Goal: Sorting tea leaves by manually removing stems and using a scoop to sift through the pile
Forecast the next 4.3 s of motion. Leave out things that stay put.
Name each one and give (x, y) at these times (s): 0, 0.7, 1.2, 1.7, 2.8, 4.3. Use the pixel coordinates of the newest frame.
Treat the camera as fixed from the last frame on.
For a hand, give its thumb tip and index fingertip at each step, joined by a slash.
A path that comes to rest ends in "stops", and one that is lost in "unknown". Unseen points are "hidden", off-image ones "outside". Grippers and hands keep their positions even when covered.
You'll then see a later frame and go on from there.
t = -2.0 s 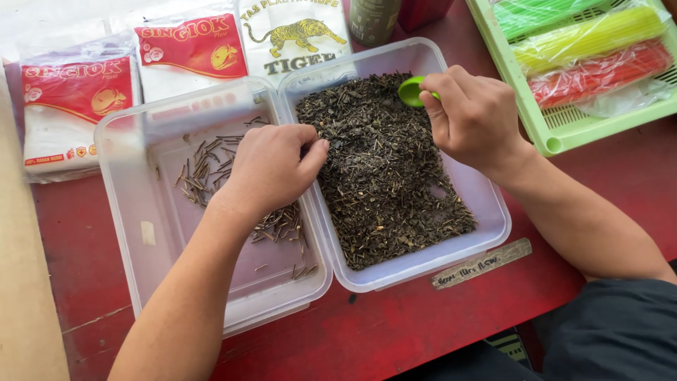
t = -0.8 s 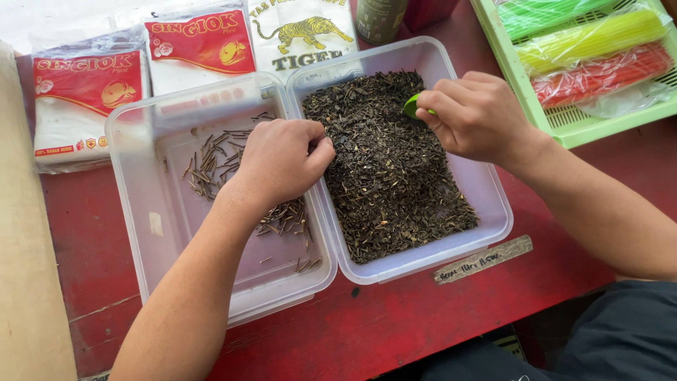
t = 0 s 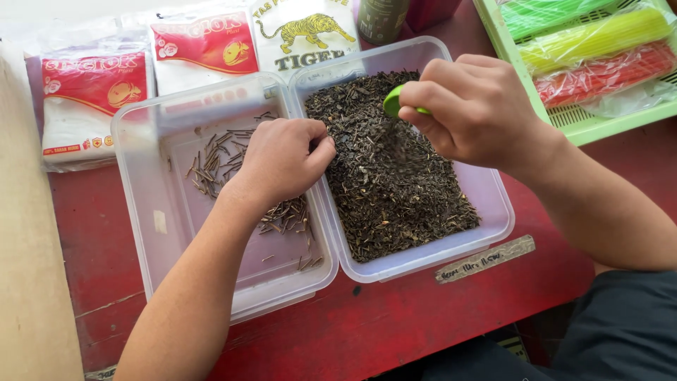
green plastic spoon: (401, 102) (434, 131) (424, 126) (401, 125) (427, 125) (422, 131)
left hand: (326, 139)/(307, 158) (327, 141)/(307, 158) (327, 142)/(309, 157) (327, 140)/(308, 156) (334, 141)/(313, 157) (365, 149)/(365, 145)
right hand: (402, 108)/(409, 103) (436, 129)/(445, 125) (423, 88)/(426, 108) (407, 118)/(402, 117) (433, 87)/(431, 109) (435, 113)/(427, 120)

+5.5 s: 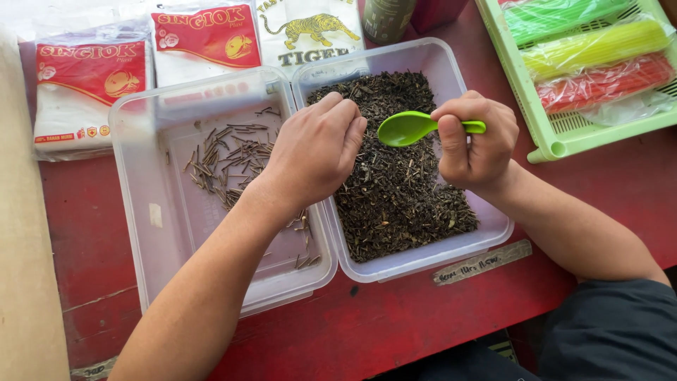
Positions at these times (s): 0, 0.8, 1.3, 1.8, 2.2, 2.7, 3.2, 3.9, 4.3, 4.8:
green plastic spoon: (424, 126) (429, 121) (439, 140) (433, 129) (417, 113) (412, 119) (414, 121) (409, 119) (405, 115) (398, 115)
left hand: (364, 120)/(351, 132) (339, 128)/(333, 129) (333, 156)/(305, 169) (359, 161)/(331, 175) (345, 152)/(341, 154) (346, 154)/(347, 149) (356, 154)/(339, 155) (367, 152)/(339, 159) (366, 142)/(341, 157) (361, 146)/(346, 156)
right hand: (443, 115)/(432, 116) (452, 116)/(444, 116) (441, 97)/(457, 119) (435, 92)/(441, 108) (427, 94)/(424, 99) (428, 105)/(416, 109) (429, 101)/(419, 109) (426, 82)/(419, 100) (426, 75)/(418, 96) (422, 84)/(415, 96)

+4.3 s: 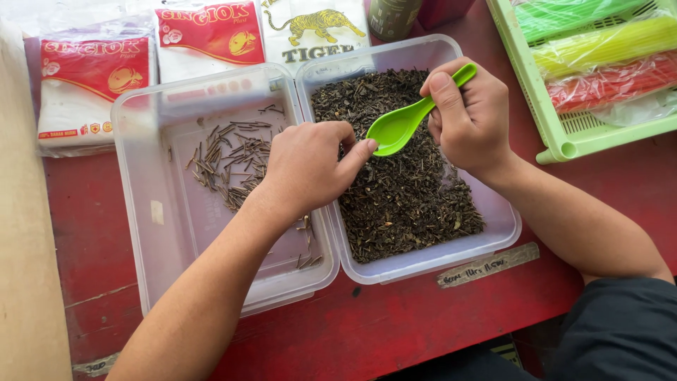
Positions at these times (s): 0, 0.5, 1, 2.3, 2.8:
green plastic spoon: (413, 115) (406, 115) (405, 119) (418, 107) (430, 141)
left hand: (372, 142)/(346, 157) (367, 147)/(351, 157) (364, 145)/(348, 155) (296, 147)/(282, 163) (345, 152)/(342, 149)
right hand: (435, 75)/(426, 96) (431, 84)/(423, 96) (428, 91)/(419, 102) (443, 95)/(434, 98) (448, 109)/(435, 126)

